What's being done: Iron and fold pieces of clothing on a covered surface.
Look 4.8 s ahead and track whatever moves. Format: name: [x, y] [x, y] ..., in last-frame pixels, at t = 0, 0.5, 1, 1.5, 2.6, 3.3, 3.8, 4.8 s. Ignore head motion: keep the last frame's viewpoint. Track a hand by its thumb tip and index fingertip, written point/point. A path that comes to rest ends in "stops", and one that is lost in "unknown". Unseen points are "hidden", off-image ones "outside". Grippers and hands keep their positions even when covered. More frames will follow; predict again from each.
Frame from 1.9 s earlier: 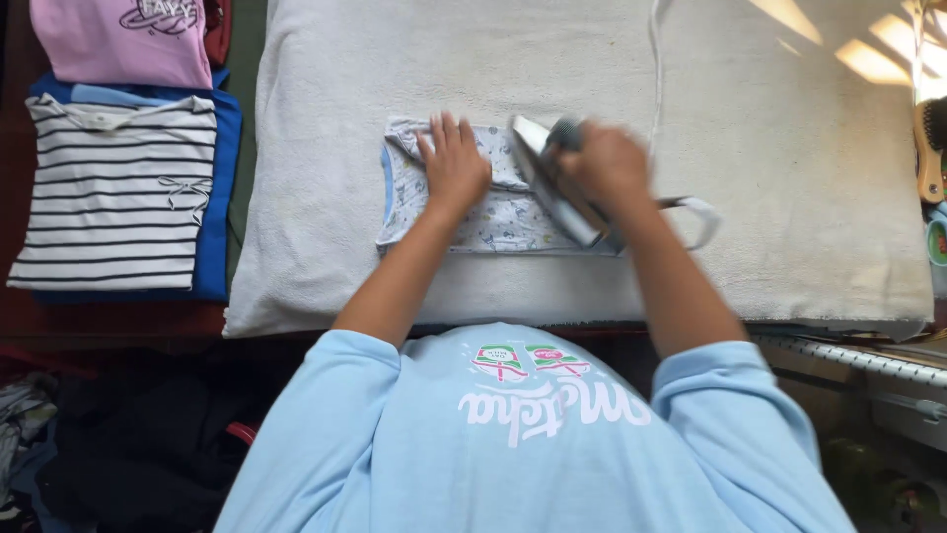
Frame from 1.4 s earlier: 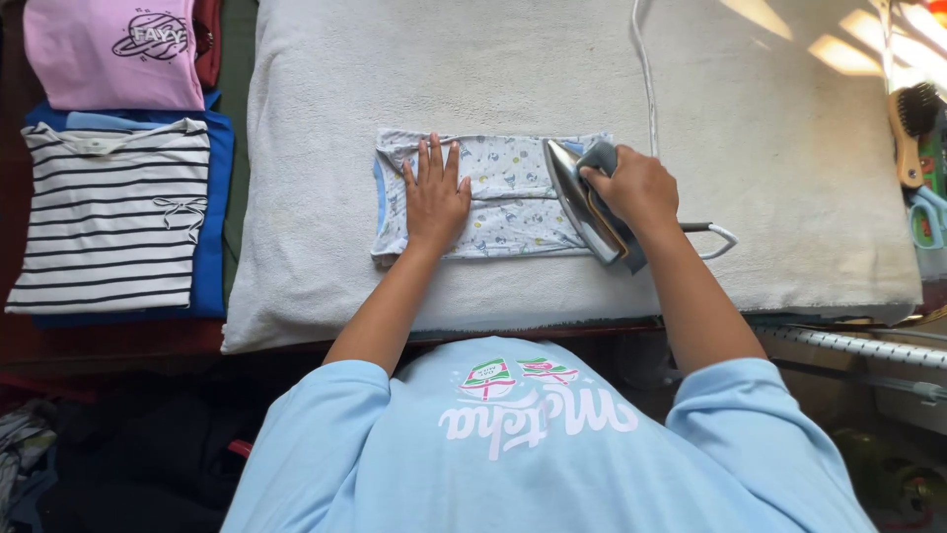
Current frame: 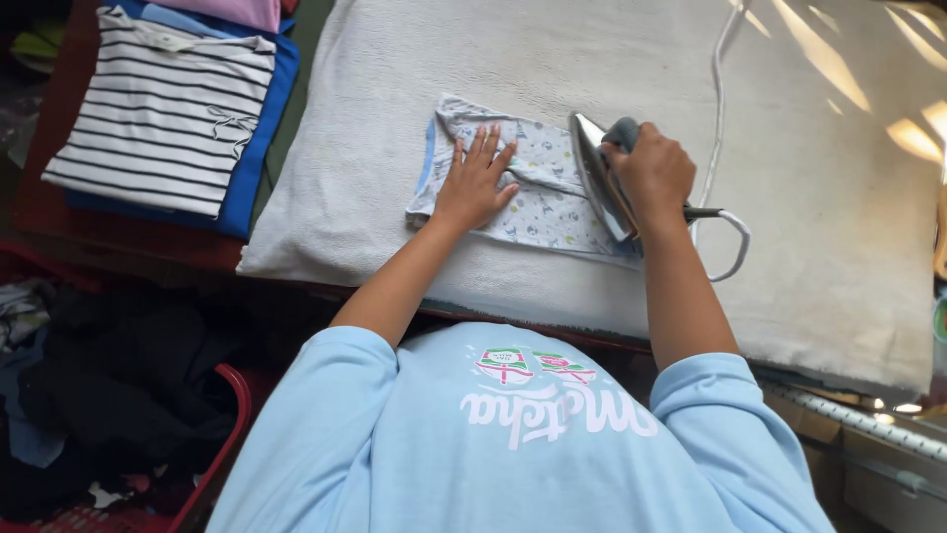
grey clothes iron: [613, 181] [761, 194] [761, 194] [761, 194] [761, 194] [738, 166] [526, 150] [710, 181]
left hand: [516, 187]/[513, 138] [417, 118]/[409, 84] [435, 127]/[424, 115] [431, 133]/[443, 121] [499, 163]/[512, 159] [509, 176]/[514, 142] [418, 111]/[412, 84] [552, 170]/[559, 120]
right hand: [602, 148]/[636, 149] [715, 148]/[750, 110] [593, 215]/[570, 172] [615, 215]/[600, 177] [598, 193]/[594, 165] [728, 131]/[761, 140] [482, 137]/[517, 123] [710, 138]/[741, 153]

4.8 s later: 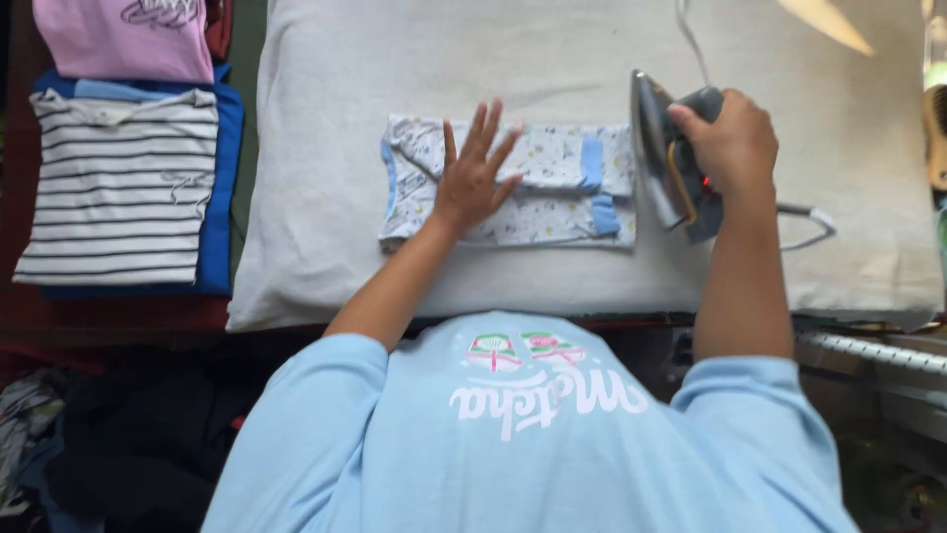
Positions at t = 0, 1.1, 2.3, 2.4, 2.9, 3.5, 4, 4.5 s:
grey clothes iron: [679, 160] [512, 232] [720, 162] [720, 162] [720, 162] [720, 162] [720, 162] [638, 143]
white patterned baby shirt with blue trim: [509, 184] [513, 184] [510, 177] [510, 171] [443, 182] [441, 182] [477, 181] [507, 173]
left hand: [523, 175]/[521, 125] [426, 143]/[440, 146] [548, 187]/[539, 140] [548, 192]/[542, 150] [412, 158]/[429, 150] [467, 177]/[448, 135] [483, 188]/[460, 146] [507, 210]/[469, 149]
right hand: [671, 119]/[705, 127] [476, 235]/[508, 212] [577, 171]/[629, 164] [580, 157]/[623, 137] [481, 162]/[477, 138] [465, 184]/[471, 146] [522, 181]/[537, 164] [629, 126]/[669, 138]

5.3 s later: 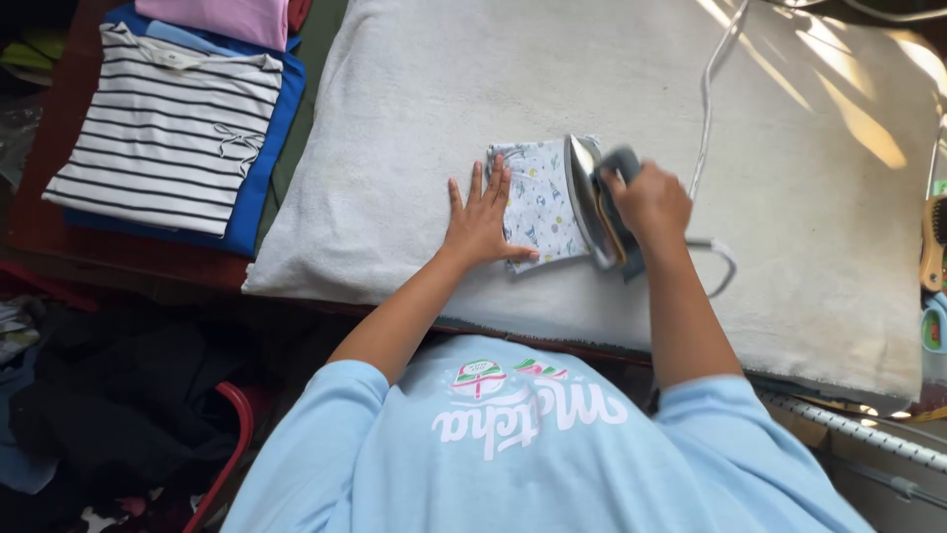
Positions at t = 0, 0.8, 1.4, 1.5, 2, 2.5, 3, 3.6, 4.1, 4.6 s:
grey clothes iron: [607, 207] [556, 228] [551, 228] [524, 200] [582, 263] [659, 203] [695, 210] [666, 197] [527, 221] [513, 215]
white patterned baby shirt with blue trim: [545, 203] [557, 212] [557, 212] [557, 212] [557, 212] [562, 221] [557, 194] [537, 192] [530, 199] [530, 199]
left hand: [534, 264]/[501, 171] [497, 169]/[487, 130] [453, 181]/[452, 147] [448, 179]/[446, 140] [445, 164]/[431, 133] [552, 269]/[523, 187] [505, 167]/[523, 169] [482, 145]/[452, 117] [449, 138]/[443, 136] [415, 141]/[425, 140]
right hand: [600, 175]/[632, 190] [551, 205]/[578, 195] [542, 211]/[568, 199] [518, 178]/[541, 163] [573, 246]/[594, 228] [649, 171]/[685, 164] [567, 196]/[576, 178] [690, 153]/[732, 130] [499, 208]/[531, 202] [488, 190]/[522, 187]

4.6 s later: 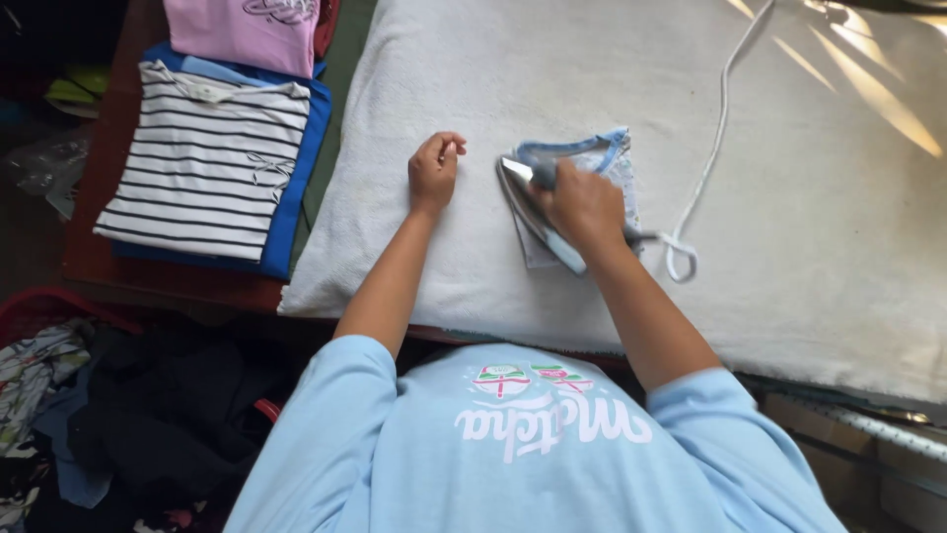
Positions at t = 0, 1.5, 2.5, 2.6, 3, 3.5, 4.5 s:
grey clothes iron: [553, 210] [623, 174] [601, 185] [595, 215] [735, 236] [771, 131] [697, 203]
white patterned baby shirt with blue trim: [574, 195] [577, 182] [584, 175] [584, 175] [580, 182] [572, 182] [292, 203]
left hand: [451, 141]/[461, 141] [543, 180]/[527, 142] [516, 102]/[524, 91] [518, 111]/[526, 100] [540, 200]/[498, 175] [543, 196]/[538, 185] [251, 237]/[246, 193]
right hand: [527, 186]/[560, 182] [600, 151]/[636, 155] [546, 173]/[572, 161] [531, 219]/[568, 206] [704, 209]/[742, 213] [736, 160]/[751, 149] [372, 201]/[361, 176]

